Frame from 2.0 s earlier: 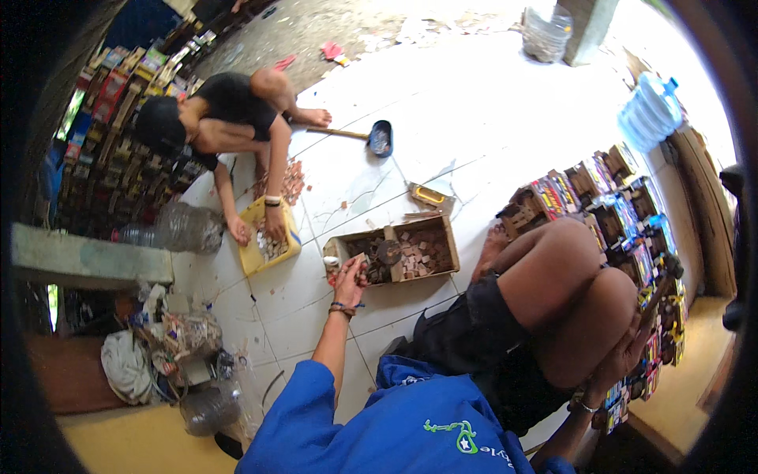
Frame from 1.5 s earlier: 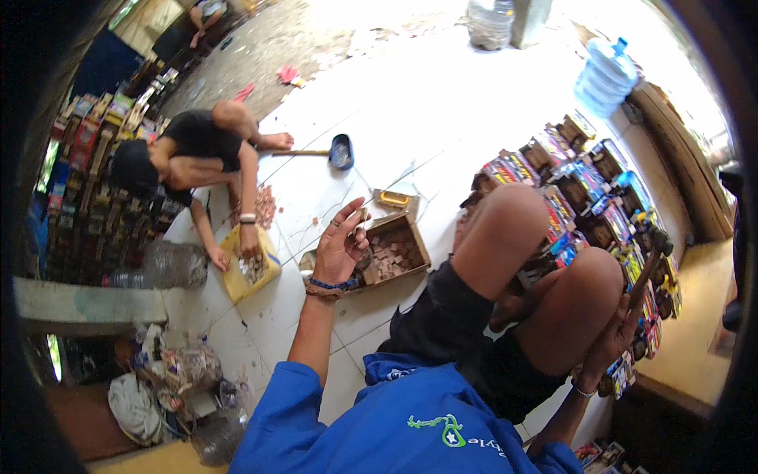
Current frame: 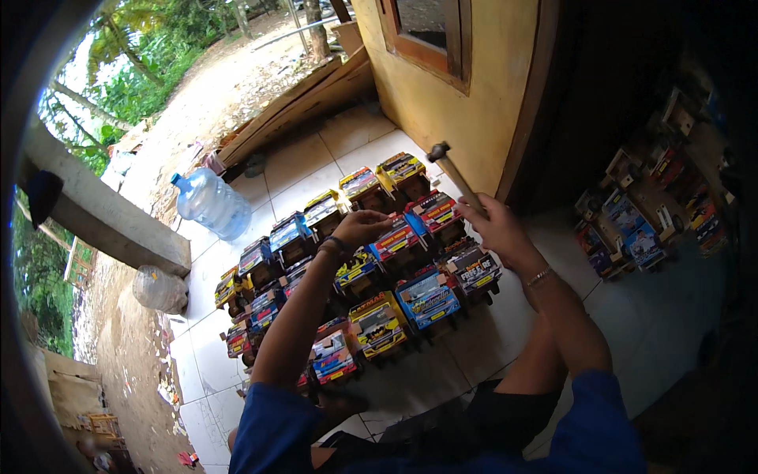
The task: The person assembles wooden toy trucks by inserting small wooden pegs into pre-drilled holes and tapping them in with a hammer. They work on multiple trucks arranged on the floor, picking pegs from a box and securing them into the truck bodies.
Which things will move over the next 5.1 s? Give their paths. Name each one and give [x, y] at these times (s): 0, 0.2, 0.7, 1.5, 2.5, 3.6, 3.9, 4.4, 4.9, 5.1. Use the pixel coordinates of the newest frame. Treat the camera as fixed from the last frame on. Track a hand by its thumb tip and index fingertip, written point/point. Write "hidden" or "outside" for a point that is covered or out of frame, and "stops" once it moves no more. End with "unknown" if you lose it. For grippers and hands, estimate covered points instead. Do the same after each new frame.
wooden-handled hammer: [461, 184] [459, 191] [452, 208] [445, 223] [422, 233] [419, 226] [418, 228] [426, 222] [489, 176] [501, 168]
left hand: [389, 223]/[389, 223] [404, 220]/[405, 221] [407, 220]/[405, 221] [408, 220]/[402, 223] [405, 222]/[403, 220] [405, 220]/[405, 220] [406, 222]/[403, 221] [400, 214]/[401, 219] [401, 188]/[403, 188] [435, 183]/[434, 184]
right hand: [463, 207]/[465, 207] [458, 211]/[461, 214] [454, 232]/[455, 231] [450, 244]/[453, 241] [442, 253]/[431, 226] [441, 255]/[426, 227] [440, 257]/[426, 228] [446, 249]/[436, 220] [498, 205]/[501, 177] [508, 200]/[512, 174]

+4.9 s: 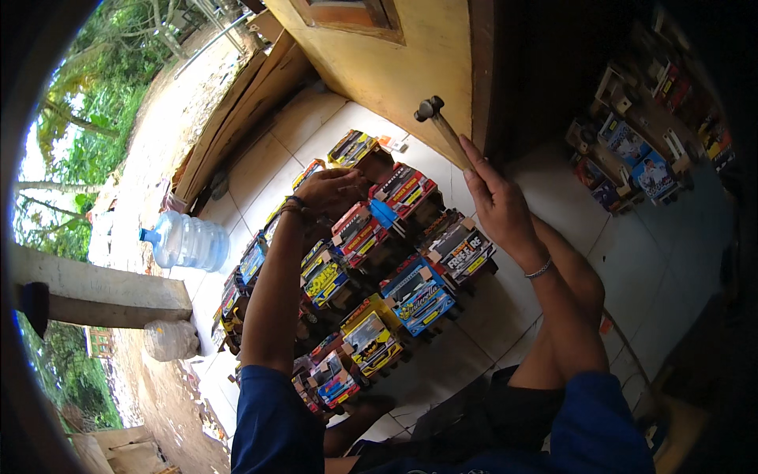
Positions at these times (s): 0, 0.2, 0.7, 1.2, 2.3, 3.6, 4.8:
wooden-handled hammer: [450, 139] [463, 125] [438, 135] [434, 146] [426, 169] [430, 165] [436, 159]
left hand: [355, 176]/[359, 173] [392, 159]/[393, 158] [409, 160]/[410, 163] [415, 162]/[414, 167] stops
right hand: [470, 173]/[466, 137] [481, 164]/[479, 129] [460, 170]/[453, 137] [455, 180]/[449, 150] [451, 197]/[439, 166] [455, 199]/[441, 168] [464, 173]/[444, 155]

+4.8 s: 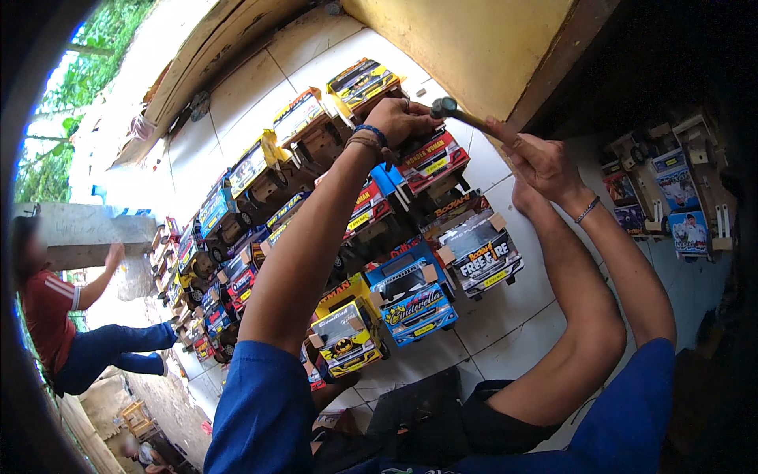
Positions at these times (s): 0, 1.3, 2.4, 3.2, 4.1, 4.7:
wooden-handled hammer: [476, 123] [502, 110] [579, 157] [555, 158] [506, 75] [522, 103]
left hand: [439, 120]/[433, 121] [444, 122]/[438, 119] [364, 448]/[377, 430] [371, 440]/[380, 429] outside [369, 446]/[372, 443]
right hand: [506, 152]/[491, 124] [529, 153]/[520, 113] [585, 173]/[591, 167] [566, 180]/[566, 170] [528, 92]/[517, 83] [533, 132]/[518, 127]

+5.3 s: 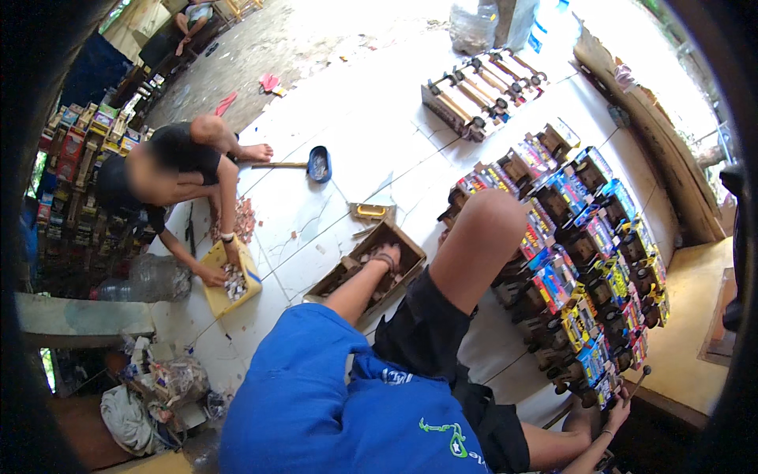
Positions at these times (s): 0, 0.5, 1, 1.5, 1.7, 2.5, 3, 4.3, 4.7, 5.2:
wooden-handled hammer: [636, 387] [632, 389] [635, 386] [634, 394] [639, 390] [627, 318] [640, 252] [610, 176] [603, 168] [588, 148]
handful of small wooden pegs: hidden hidden hidden hidden [395, 241] [572, 285] hidden hidden hidden hidden
small wooden peg: hidden hidden hidden hidden hidden [591, 301] hidden [553, 122] stops
left hand: [398, 267]/[394, 249] [399, 276]/[394, 259] [406, 265]/[397, 252] [410, 250]/[407, 247] [403, 230]/[408, 227] [584, 259]/[596, 267] [606, 235]/[599, 245] [555, 119]/[549, 121] stops
right hand: [620, 397]/[623, 388] [618, 401]/[620, 391] [620, 397]/[622, 389] [620, 404]/[623, 395] [625, 400]/[628, 391] [598, 315]/[601, 301] [616, 257]/[613, 250] [598, 184]/[596, 182] [595, 180]/[595, 178] [588, 165]/[590, 158]

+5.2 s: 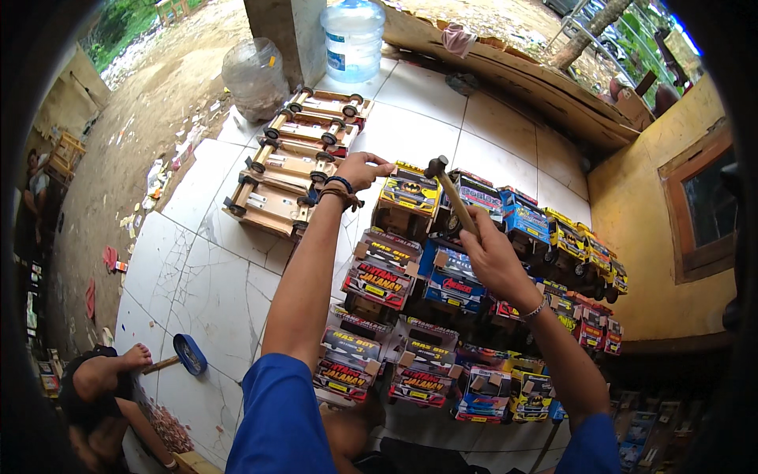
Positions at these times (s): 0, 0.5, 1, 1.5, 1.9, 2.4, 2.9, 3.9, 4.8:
wooden-handled hammer: [455, 199] [436, 155] [438, 162] [512, 147] [508, 163] [512, 154] [527, 199] [498, 199] [495, 202]
handful of small wooden pegs: hidden hidden hidden [466, 183] [473, 200] hidden hidden hidden hidden
left hand: [394, 167]/[385, 170] [396, 167]/[386, 168] [393, 165]/[379, 165] [483, 123]/[495, 167] [498, 139]/[504, 188] [477, 164]/[468, 171] [461, 178]/[448, 174] stops
right hand: [465, 230]/[462, 211] [457, 207]/[454, 168] [460, 206]/[462, 165] [496, 187]/[496, 171] [495, 199]/[488, 192] [497, 182]/[495, 171] [516, 227]/[511, 218] [509, 234]/[509, 200] [508, 237]/[507, 201]

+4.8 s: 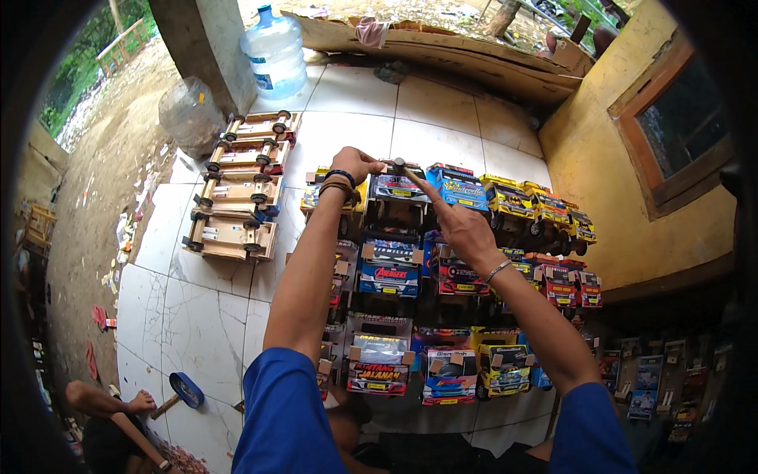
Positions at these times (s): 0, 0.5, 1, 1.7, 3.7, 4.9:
wooden-handled hammer: [418, 182] [445, 162] [502, 173] [498, 186] [478, 193] [620, 313]
left hand: [383, 167]/[373, 166] [372, 145]/[371, 139] [461, 154]/[458, 143] [442, 168]/[435, 160] [438, 171]/[435, 164] [323, 414]/[312, 406]
right hand: [441, 214]/[428, 179] [459, 199]/[460, 163] [506, 204]/[512, 175] [505, 219]/[510, 190] [490, 223]/[489, 188] [617, 333]/[622, 314]

